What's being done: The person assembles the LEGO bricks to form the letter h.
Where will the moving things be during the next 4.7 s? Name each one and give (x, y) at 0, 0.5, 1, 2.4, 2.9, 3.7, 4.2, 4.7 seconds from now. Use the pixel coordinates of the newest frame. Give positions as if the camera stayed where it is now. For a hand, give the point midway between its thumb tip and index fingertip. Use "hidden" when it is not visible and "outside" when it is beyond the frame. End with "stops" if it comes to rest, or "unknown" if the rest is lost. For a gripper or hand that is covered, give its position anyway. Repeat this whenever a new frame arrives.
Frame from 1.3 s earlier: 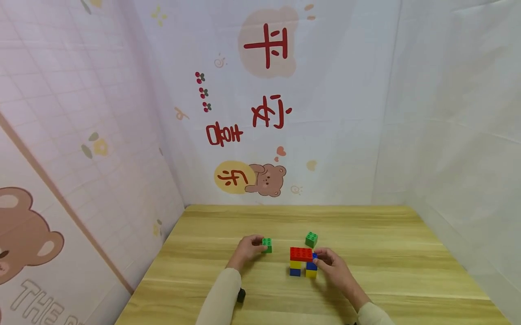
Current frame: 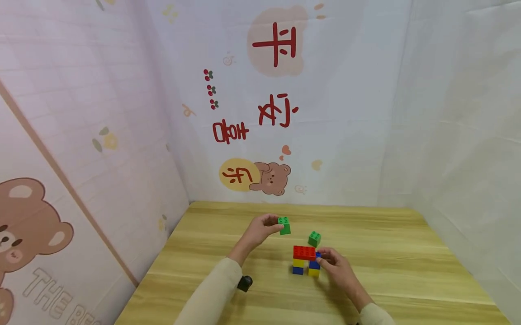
green square brick: (284, 225) (296, 226) (297, 232) (300, 244) stops
left hand: (283, 225) (296, 226) (297, 232) (300, 244) (301, 247) (299, 247) (298, 251) (298, 251)
right hand: (318, 257) (318, 256) (318, 257) (318, 257) (318, 257) (318, 258) (316, 258) (327, 246)

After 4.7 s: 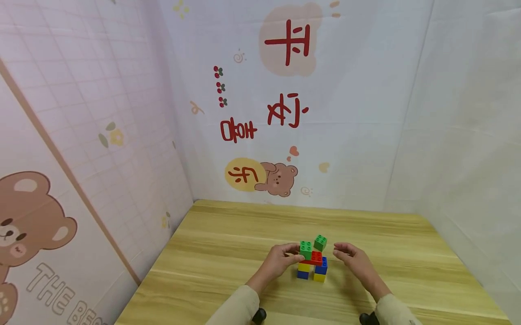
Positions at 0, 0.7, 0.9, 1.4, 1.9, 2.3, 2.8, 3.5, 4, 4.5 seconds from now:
green square brick: (321, 242) (321, 242) (321, 242) (321, 243) (324, 242) (330, 232) (326, 226) (311, 233) (309, 240) (308, 239)
right hand: (335, 251) (332, 241) (330, 242) (325, 245) (328, 244) (335, 233) (331, 224) (314, 233) (310, 242) (310, 241)

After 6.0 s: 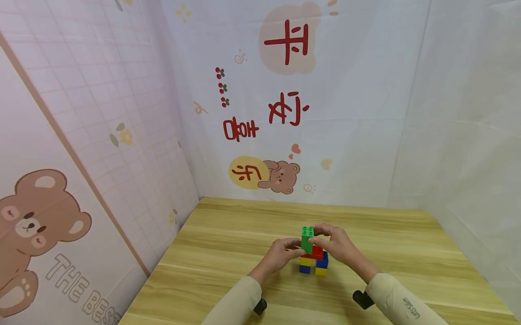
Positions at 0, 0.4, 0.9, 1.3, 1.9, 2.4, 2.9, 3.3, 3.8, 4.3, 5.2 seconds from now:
green square brick: (308, 235) (308, 235) (308, 235) (308, 235) (307, 230) (302, 226) (300, 227) (299, 230) (298, 233) (298, 235) (298, 238)
red, yellow and blue brick arch: (313, 261) (313, 261) (313, 261) (313, 261) (314, 260) (311, 262) (309, 264) (308, 266) (307, 268) stops
left hand: (307, 249) (307, 250) (306, 250) (305, 252) (303, 251) (299, 247) (298, 252) (297, 254) (297, 257) (296, 258) (295, 261)
right hand: (309, 237) (310, 237) (325, 247) (324, 260) (325, 258) (322, 259) (319, 265) (319, 267) (318, 268) stops

